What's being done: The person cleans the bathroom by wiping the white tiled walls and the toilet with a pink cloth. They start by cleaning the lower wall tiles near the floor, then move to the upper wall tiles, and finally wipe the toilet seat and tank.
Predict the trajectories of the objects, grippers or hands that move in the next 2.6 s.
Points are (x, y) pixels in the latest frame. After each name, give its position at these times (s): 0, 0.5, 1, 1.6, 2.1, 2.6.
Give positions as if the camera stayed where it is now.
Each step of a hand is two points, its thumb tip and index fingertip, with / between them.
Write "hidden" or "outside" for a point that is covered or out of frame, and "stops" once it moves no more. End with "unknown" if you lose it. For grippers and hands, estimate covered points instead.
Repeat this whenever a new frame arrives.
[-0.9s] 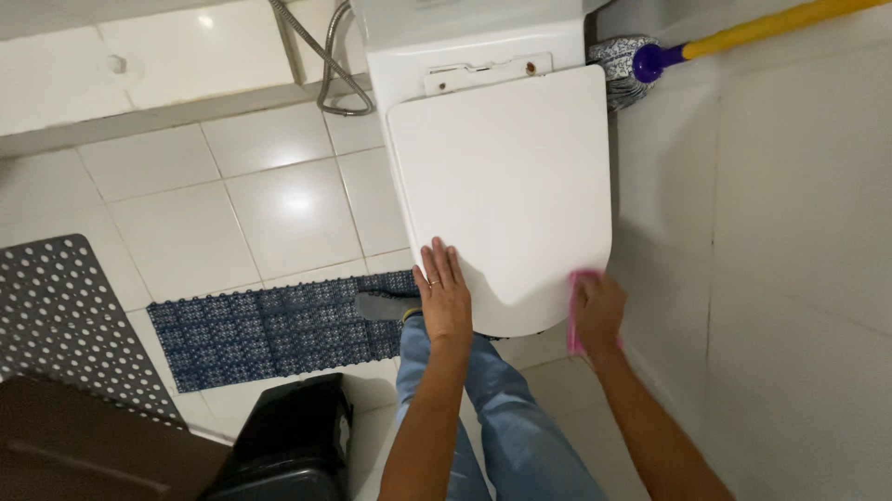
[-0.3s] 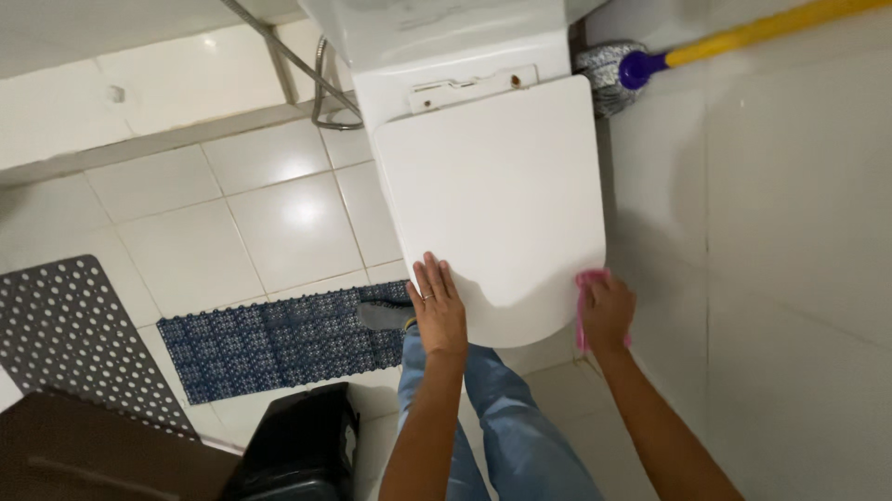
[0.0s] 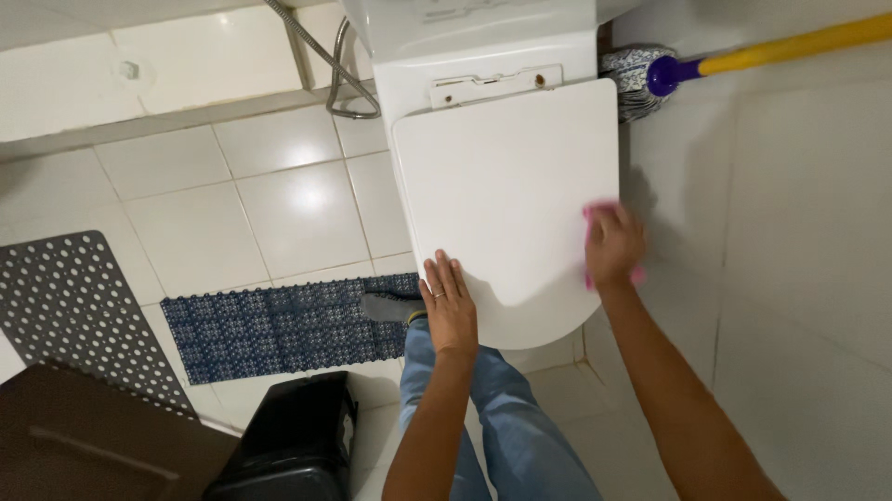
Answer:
pink cloth: (602, 239) (576, 276) (581, 205) (505, 183) (533, 231) (480, 241)
right hand: (596, 220)/(593, 221) (571, 277)/(567, 272) (578, 189)/(572, 186) (504, 173)/(494, 169) (524, 214)/(519, 213) (485, 255)/(480, 241)

